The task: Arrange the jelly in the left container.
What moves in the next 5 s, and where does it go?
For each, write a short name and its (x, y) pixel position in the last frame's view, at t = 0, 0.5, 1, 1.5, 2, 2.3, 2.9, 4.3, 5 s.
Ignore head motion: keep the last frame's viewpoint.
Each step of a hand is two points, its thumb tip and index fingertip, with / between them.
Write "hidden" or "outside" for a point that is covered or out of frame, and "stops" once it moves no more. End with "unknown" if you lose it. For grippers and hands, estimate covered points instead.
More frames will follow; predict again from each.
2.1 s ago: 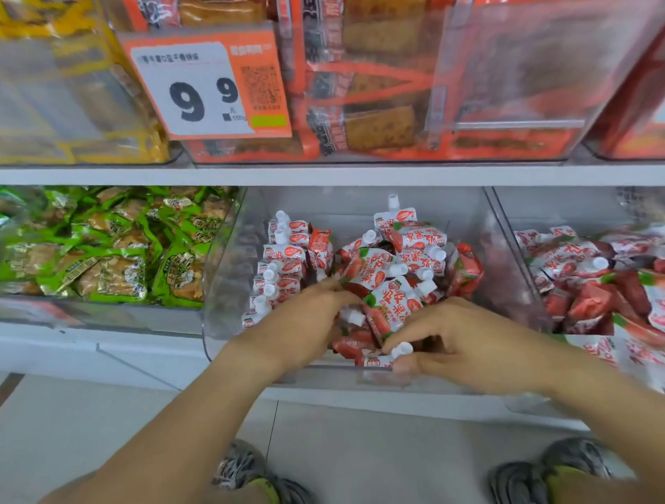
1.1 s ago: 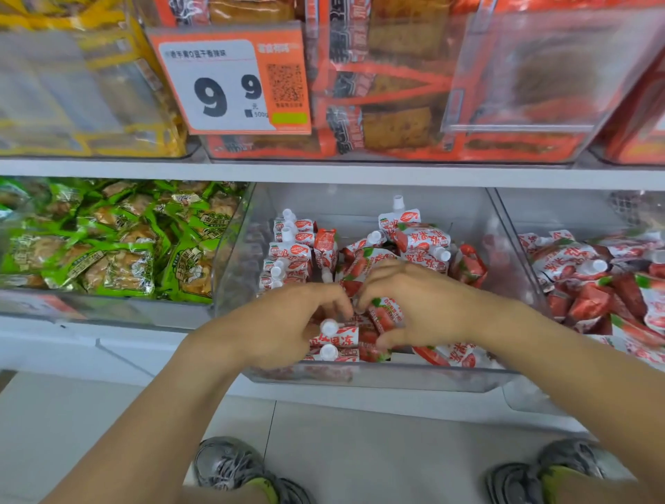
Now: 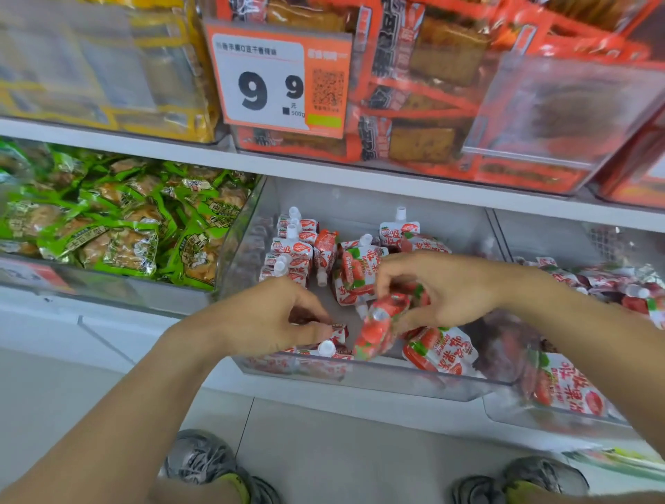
red and white jelly pouch: (381, 322) (334, 315) stops
red and white jelly pouch: hidden (387, 343) (387, 343) (388, 336) (344, 263) (327, 295) (332, 299) stops
red and white jelly pouch: (361, 267) (361, 267) (361, 267) (361, 267) (362, 269) (363, 270) (365, 271) (273, 244) (273, 258)
red and white jelly pouch: hidden hidden hidden hidden hidden hidden hidden (358, 248) (364, 266)
left hand: (334, 330)/(336, 331) (337, 361)/(336, 324) (355, 372)/(358, 300) (348, 363)/(346, 318) (345, 353)/(342, 318) (344, 370)/(344, 287) (353, 370)/(350, 270) (270, 233)/(268, 237) (284, 252)/(275, 250)
right hand: (389, 330)/(382, 307) (344, 322)/(331, 305) (364, 318)/(343, 304) (393, 361)/(397, 315) (351, 273)/(348, 259) (337, 302)/(326, 295) (374, 301)/(353, 247) (365, 261)/(347, 234) (364, 293)/(359, 253)

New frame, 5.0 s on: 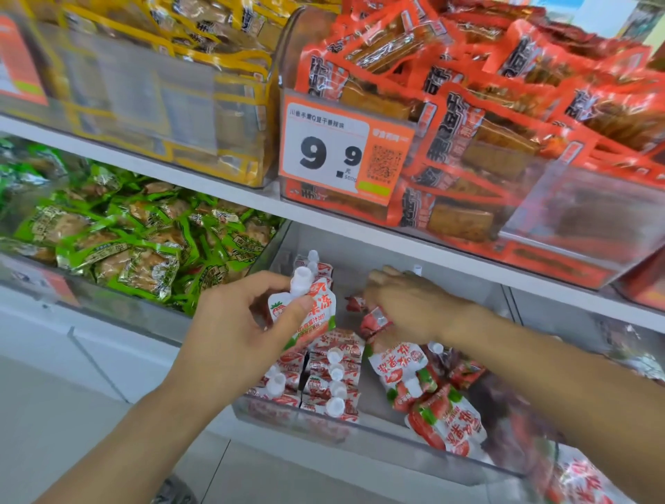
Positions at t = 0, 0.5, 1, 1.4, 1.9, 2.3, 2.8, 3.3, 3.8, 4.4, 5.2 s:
red and white jelly pouch: (304, 311) (301, 304) (299, 307) (308, 305) (340, 297) (366, 296) (341, 317) (349, 318) stops
red and white jelly pouch: (375, 320) (367, 293) (343, 319) (338, 330) (344, 333) (350, 334) stops
left hand: (314, 304)/(306, 301) (306, 294)/(299, 289) (304, 295)/(299, 286) (312, 297)/(307, 287) (345, 288)/(343, 270) (360, 359)/(356, 307) (359, 350)/(347, 287) (358, 326)/(347, 307) (357, 326)/(358, 304) (360, 337)/(357, 279) (354, 338)/(352, 306)
right hand: (373, 349)/(371, 305) (378, 290)/(384, 282) (348, 319)/(329, 308) (348, 334)/(324, 320) (340, 324)/(332, 259) (361, 303)/(375, 288) (346, 324)/(344, 307) (390, 336)/(370, 322) (360, 314)/(348, 303) (373, 316)/(343, 285) (397, 363)/(380, 342)

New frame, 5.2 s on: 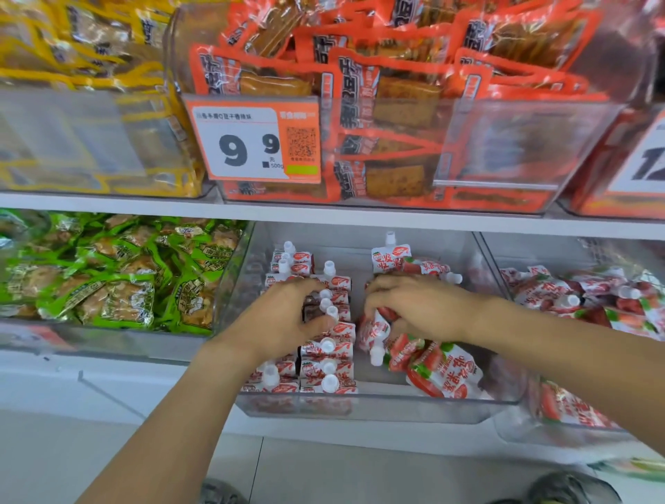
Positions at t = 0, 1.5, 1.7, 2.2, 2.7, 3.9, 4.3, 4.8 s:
red and white jelly pouch: (373, 330) (331, 271) stops
red and white jelly pouch: (403, 351) (388, 339) (384, 333) (339, 253) (328, 255) (335, 259) stops
red and white jelly pouch: hidden hidden hidden (403, 325) (403, 325) (426, 328) (419, 332) (408, 297)
left hand: (337, 315)/(331, 285) (337, 316)/(329, 279) (335, 315)/(328, 283) (333, 317)/(324, 289) (332, 317)/(324, 286) (432, 356)/(425, 336) (441, 380)/(427, 343) (397, 326)/(388, 288)
right hand: (387, 328)/(367, 313) (392, 345)/(386, 308) (395, 350)/(392, 316) (349, 260)/(358, 258) (346, 255)/(346, 260) (462, 367)/(431, 351) (462, 379)/(424, 329) (425, 325)/(422, 289)

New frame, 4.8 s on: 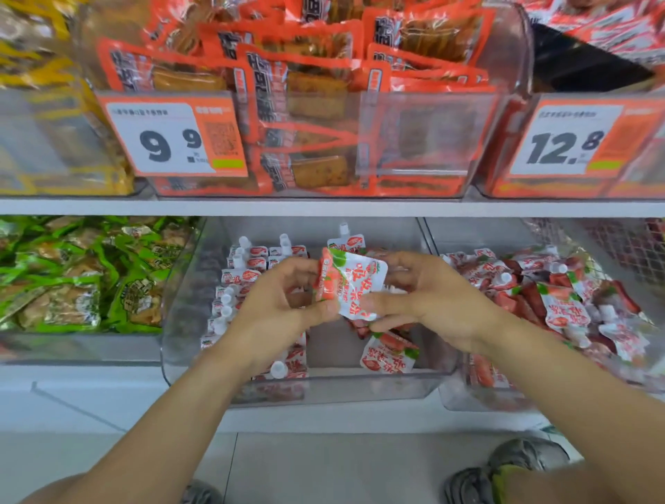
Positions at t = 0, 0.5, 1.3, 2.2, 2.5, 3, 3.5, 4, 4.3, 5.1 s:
red and white jelly pouch: (389, 353) (386, 351) (380, 347) (350, 340) (334, 353) stops
red and white jelly pouch: (351, 283) (338, 370) (335, 372) (335, 367) (337, 372) stops
red and white jelly pouch: hidden hidden hidden hidden hidden (357, 283) (339, 325) (335, 335) stops
red and white jelly pouch: hidden (351, 312) (351, 312) (351, 312) (351, 312) (351, 312) (351, 312) (351, 312) (354, 306) (336, 309)
left hand: (338, 310)/(330, 275) (354, 412)/(366, 340) (351, 395)/(350, 378) (350, 386)/(339, 319) (362, 389)/(355, 337) (359, 389)/(350, 348) (340, 366)/(340, 332) (351, 366)/(344, 312) (350, 366)/(343, 309) (348, 362)/(350, 320)
right hand: (362, 307)/(363, 274) (356, 361)/(343, 363) (396, 322)/(395, 323) (345, 333)/(340, 322) (365, 337)/(339, 323) (353, 288)/(340, 269) (336, 335)/(339, 325) (381, 307)/(357, 289) (368, 328)/(354, 289) (361, 327)/(329, 299)

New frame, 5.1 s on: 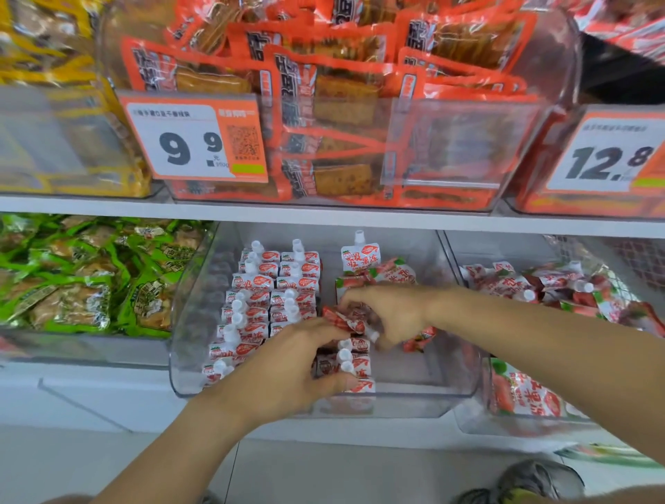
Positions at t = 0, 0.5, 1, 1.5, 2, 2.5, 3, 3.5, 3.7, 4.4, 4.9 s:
red and white jelly pouch: (350, 321) (340, 321) (341, 333) stops
red and white jelly pouch: (351, 285) (351, 285) (351, 285) (352, 302) (341, 297) (341, 296) (338, 322) (348, 319) stops
red and white jelly pouch: (361, 256) (361, 256) (361, 256) (361, 256) (361, 256) (361, 256) (361, 256) (362, 259) (357, 265) (344, 302) (343, 302)
left hand: (362, 379)/(364, 334) (347, 377)/(341, 334) (370, 387)/(358, 301) (365, 381)/(359, 311) (365, 381)/(358, 311) (364, 377)/(358, 311) (360, 388)/(346, 302) (366, 344)/(361, 308) (367, 342)/(363, 308) (363, 374)/(355, 306) (363, 319)/(354, 270)
right hand: (374, 339)/(342, 309) (327, 311)/(334, 313) (340, 325)/(331, 320) (389, 352)/(354, 297) (364, 308)/(364, 309) (358, 307)/(353, 298) (340, 310)/(340, 313) (369, 258)/(376, 233) (361, 261)/(365, 250) (351, 305)/(334, 295) (380, 300)/(357, 265)

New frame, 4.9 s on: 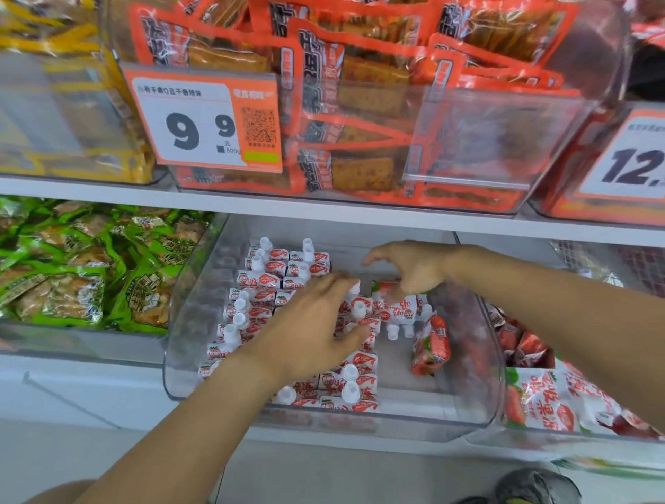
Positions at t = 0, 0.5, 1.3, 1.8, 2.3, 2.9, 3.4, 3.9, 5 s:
red and white jelly pouch: (393, 302) (392, 265) (348, 286) stops
red and white jelly pouch: hidden (405, 304) (405, 304) (405, 304) (405, 304) (398, 301) (381, 245) (364, 272) (352, 272)
left hand: (371, 322)/(363, 270) (373, 325)/(363, 295) (354, 345)/(352, 318) (365, 362)/(361, 319) (361, 384)/(354, 369) (372, 306)/(371, 283) (362, 305)/(364, 295) (336, 326)/(336, 300) (343, 315)/(341, 298)
right hand: (386, 302)/(363, 266) (400, 277)/(398, 254) (367, 291)/(348, 279) (366, 314)/(337, 279) (375, 317)/(331, 288) (417, 316)/(380, 282) (383, 254)/(386, 251) (376, 281)/(365, 262) (409, 348)/(394, 310)

